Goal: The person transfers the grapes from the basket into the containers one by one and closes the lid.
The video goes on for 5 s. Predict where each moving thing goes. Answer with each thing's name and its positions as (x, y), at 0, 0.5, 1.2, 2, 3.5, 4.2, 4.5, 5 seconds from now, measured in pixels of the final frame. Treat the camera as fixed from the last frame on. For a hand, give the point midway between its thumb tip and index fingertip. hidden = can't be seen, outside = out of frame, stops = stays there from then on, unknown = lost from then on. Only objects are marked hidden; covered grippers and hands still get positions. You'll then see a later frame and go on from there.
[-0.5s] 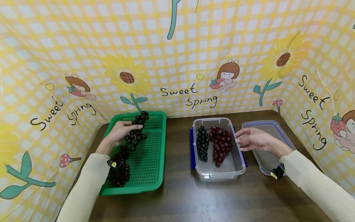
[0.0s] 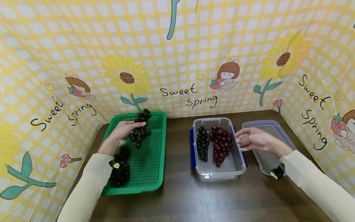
black grape bunch: (140, 129) (149, 128) (164, 129) (195, 132) (212, 141) (213, 146) stops
left hand: (136, 120) (145, 118) (162, 119) (192, 126) (205, 133) (207, 137) (207, 135) (204, 135)

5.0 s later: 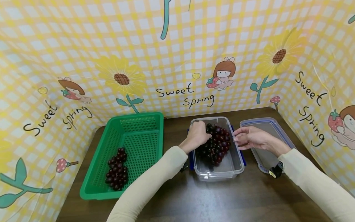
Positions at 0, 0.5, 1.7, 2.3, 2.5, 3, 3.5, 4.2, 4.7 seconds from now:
left hand: (202, 135) (201, 132) (170, 122) (139, 134) (133, 141) (117, 150) (115, 155) (119, 158) (122, 158)

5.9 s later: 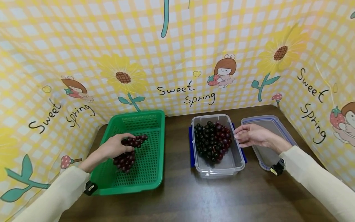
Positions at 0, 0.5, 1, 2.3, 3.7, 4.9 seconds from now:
dark red grape bunch: (127, 154) (136, 143) (148, 137) (187, 132) (213, 151) (215, 162)
left hand: (130, 141) (140, 133) (152, 127) (191, 123) (217, 140) (214, 163)

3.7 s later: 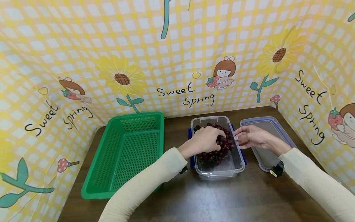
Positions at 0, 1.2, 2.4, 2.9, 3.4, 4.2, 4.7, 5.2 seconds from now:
dark red grape bunch: (214, 152) (215, 163) (210, 164) stops
left hand: (217, 142) (214, 165) (233, 135) (253, 139) (266, 149) (262, 156) (257, 151) (254, 156)
right hand: (227, 137) (227, 136) (247, 129) (266, 129) (273, 132) (274, 133) (274, 135) (278, 137)

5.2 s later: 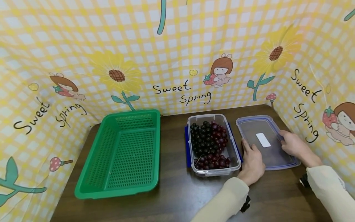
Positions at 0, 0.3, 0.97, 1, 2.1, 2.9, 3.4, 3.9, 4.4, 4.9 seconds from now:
clear lid with blue rim: (264, 141) (265, 142) (268, 139) (268, 139) (251, 133) (228, 133) (219, 133) (210, 137) (212, 137) (213, 133)
left hand: (250, 154) (250, 154) (254, 151) (254, 151) (223, 133) (198, 124) (189, 124) (181, 131) (182, 132) (182, 125)
right hand: (273, 135) (273, 135) (278, 132) (278, 132) (263, 129) (240, 128) (232, 124) (223, 127) (224, 127) (226, 125)

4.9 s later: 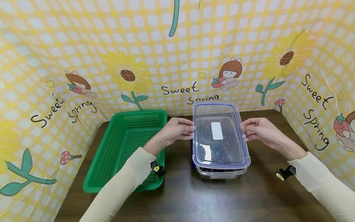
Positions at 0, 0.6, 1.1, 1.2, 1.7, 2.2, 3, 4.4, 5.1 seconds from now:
clear lid with blue rim: (220, 135) (219, 126) (223, 108) (224, 107) (228, 111) (224, 121) (220, 132) (219, 143) (219, 144)
left hand: (189, 126) (188, 120) (190, 113) (190, 112) (189, 115) (189, 121) (189, 122) (192, 139) (192, 141)
right hand: (233, 127) (235, 120) (242, 109) (242, 109) (245, 110) (242, 114) (231, 126) (228, 136) (228, 138)

